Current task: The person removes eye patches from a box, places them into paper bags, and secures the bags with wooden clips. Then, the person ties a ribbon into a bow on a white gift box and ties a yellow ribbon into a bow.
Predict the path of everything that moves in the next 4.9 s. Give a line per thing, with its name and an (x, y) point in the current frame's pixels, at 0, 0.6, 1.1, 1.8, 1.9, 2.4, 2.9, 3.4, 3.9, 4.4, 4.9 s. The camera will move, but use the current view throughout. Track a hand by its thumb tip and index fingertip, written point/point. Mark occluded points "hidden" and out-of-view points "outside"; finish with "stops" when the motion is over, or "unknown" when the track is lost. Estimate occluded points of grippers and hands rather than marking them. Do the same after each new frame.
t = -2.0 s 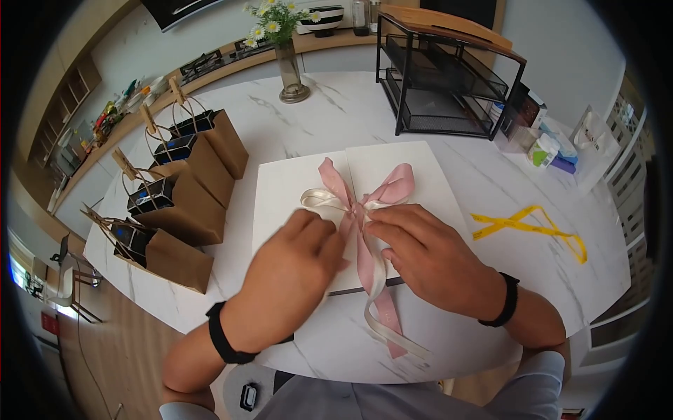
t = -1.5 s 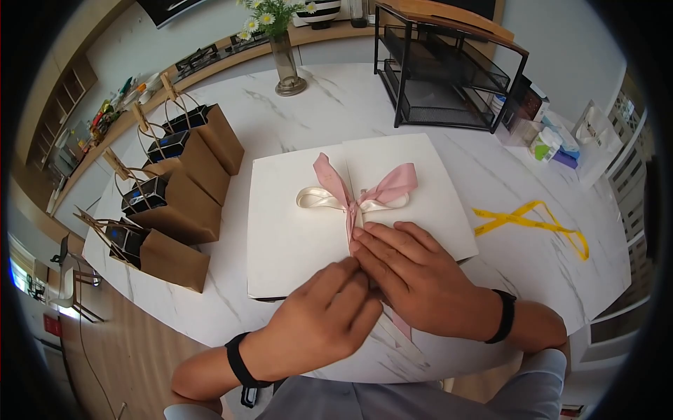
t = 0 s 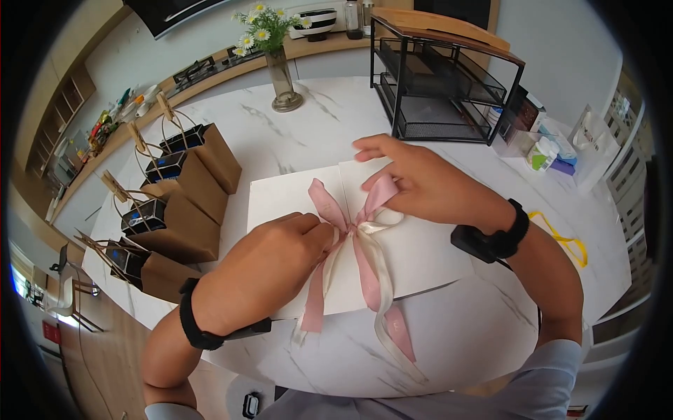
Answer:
pink satin ribbon: (351, 228) (353, 229) (351, 228) (348, 228) (348, 229) (348, 226) (349, 229) (351, 225) (351, 224) (362, 218) (353, 225)
left hand: (317, 259)/(320, 248) (306, 279)/(321, 263) (277, 198)/(295, 170) (307, 190)/(298, 178) (315, 187)/(308, 182) (310, 201)/(310, 183) (314, 239)/(318, 230) (321, 264)/(322, 251) (312, 224)/(322, 200) (332, 248)/(369, 224) (332, 284)/(358, 261)
right hand: (381, 198)/(362, 149) (412, 238)/(394, 224) (378, 164)/(358, 156) (330, 197)/(312, 178) (320, 191)/(306, 176) (349, 212)/(299, 175) (331, 197)/(296, 179) (340, 173)/(338, 174) (392, 198)/(404, 198) (387, 198)/(367, 203) (391, 177)/(365, 185)

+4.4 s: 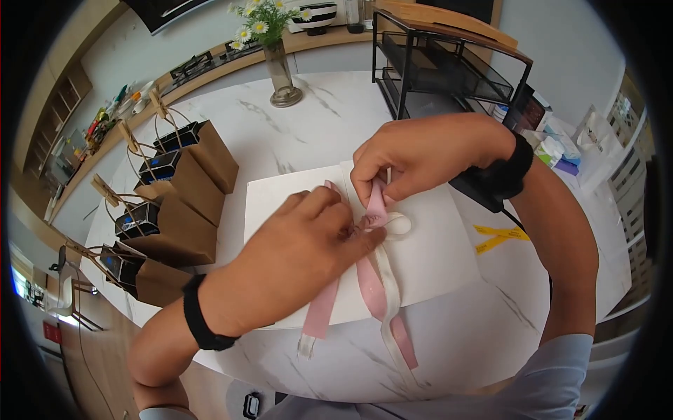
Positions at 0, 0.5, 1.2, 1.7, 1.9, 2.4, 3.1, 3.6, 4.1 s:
pink satin ribbon: (367, 224) (357, 230) stops
cream satin ribbon: (380, 235) (366, 236) (361, 236) (362, 237) (362, 237) (363, 237) (361, 241) (363, 242) (363, 252)
left hand: (335, 255)/(375, 231) (334, 293)/(362, 269) (345, 324)/(360, 295) (353, 340)/(365, 315) (296, 269)/(304, 244) (298, 253)/(312, 235) (321, 309)/(341, 275) (313, 280)/(335, 256) (318, 259)/(336, 242)
right hand: (394, 203)/(372, 208) (397, 178)/(369, 186) (391, 185)/(369, 190) (390, 197)/(375, 194) (399, 178)/(396, 174) (400, 251)/(388, 240) (397, 270)/(384, 257) (400, 269)/(386, 259) (385, 262)/(375, 253)

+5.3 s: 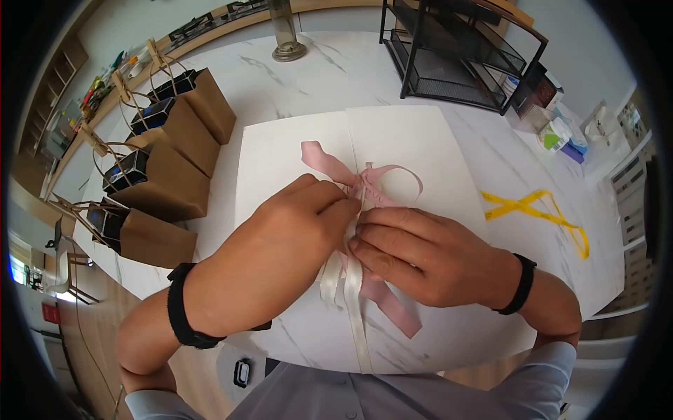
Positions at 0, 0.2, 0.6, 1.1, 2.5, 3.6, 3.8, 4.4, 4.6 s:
cream satin ribbon: (361, 205) (367, 189) stops
left hand: (325, 235)/(348, 212) (315, 238)/(340, 216) (293, 222)/(293, 198) (273, 168)/(299, 128) (323, 148)/(318, 119) (321, 284)/(339, 249) (290, 240)/(312, 209) (345, 187)/(351, 174) (353, 180)/(359, 170)
right hand: (381, 264)/(365, 241) (411, 251)/(405, 238) (433, 214)/(427, 198) (426, 96)/(415, 86) (316, 131)/(314, 142) (378, 264)/(406, 245) (365, 263)/(384, 244) (396, 268)/(419, 268) (406, 278)/(429, 274)

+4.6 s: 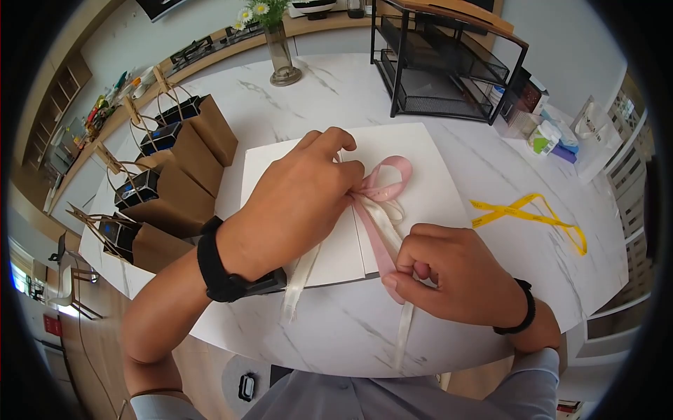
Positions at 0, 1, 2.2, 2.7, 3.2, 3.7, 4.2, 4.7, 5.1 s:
left hand: (343, 195)/(348, 185) (340, 194)/(344, 186) (306, 168)/(323, 138) (315, 168)/(319, 140) (317, 162)/(319, 144) (323, 165)/(320, 145) (296, 196)/(286, 179) (286, 241)/(282, 234) (288, 230)/(287, 229)
right hand: (393, 280)/(415, 276) (406, 292)/(422, 288) (341, 162)/(326, 141) (327, 153)/(305, 145) (320, 154)/(307, 150) (319, 152)/(306, 142) (377, 160)/(382, 161) (373, 181)/(357, 164) (380, 165)/(355, 151)

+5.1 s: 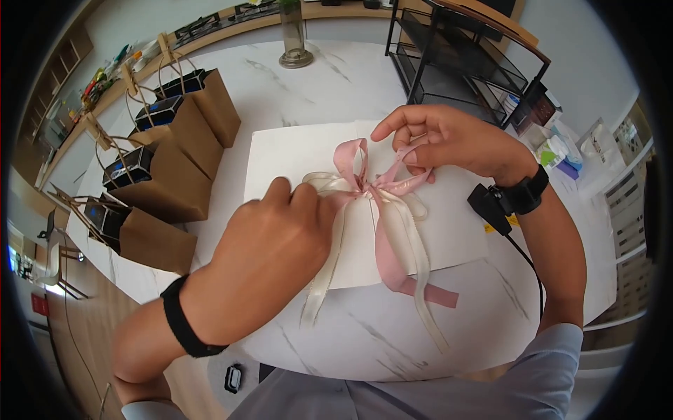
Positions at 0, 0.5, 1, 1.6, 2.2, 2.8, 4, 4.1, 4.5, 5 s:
left hand: (300, 226)/(300, 225) (295, 247)/(296, 247) (291, 262)/(298, 261) (307, 193)/(323, 179) (310, 204)/(329, 188) (315, 202)/(328, 188) (318, 196)/(324, 184) (320, 194)/(327, 182) (333, 190)/(339, 176) (348, 198)/(350, 182)
right hand: (409, 164)/(379, 145) (387, 162)/(372, 151) (386, 148)/(382, 147) (424, 222)/(421, 209) (430, 198)/(426, 179) (404, 233)/(412, 210) (452, 240)/(459, 237) (451, 243)/(458, 240) (455, 251)/(461, 248) (450, 247)/(456, 237)

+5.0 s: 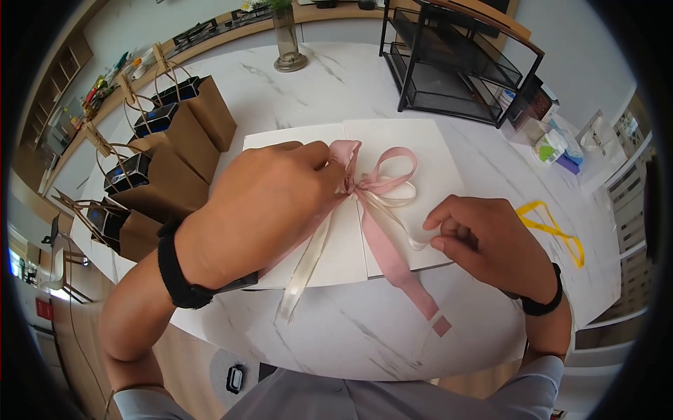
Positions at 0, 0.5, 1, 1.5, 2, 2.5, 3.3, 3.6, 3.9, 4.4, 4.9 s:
left hand: (332, 197)/(332, 181) (327, 224)/(315, 208) (342, 187)/(337, 144) (313, 180)/(308, 164) (327, 163)/(330, 143) (307, 193)/(314, 178) (319, 165)/(315, 135) (321, 174)/(309, 156) (324, 194)/(305, 193) (321, 210)/(314, 204) (314, 211)/(320, 193)
right hand: (438, 244)/(443, 234) (412, 201)/(410, 168) (405, 179)/(383, 154) (391, 169)/(373, 142) (387, 176)/(364, 155) (396, 167)/(382, 165) (382, 150)/(385, 150) (395, 154)/(394, 142) (415, 186)/(402, 168) (383, 216)/(363, 193) (390, 204)/(378, 194)

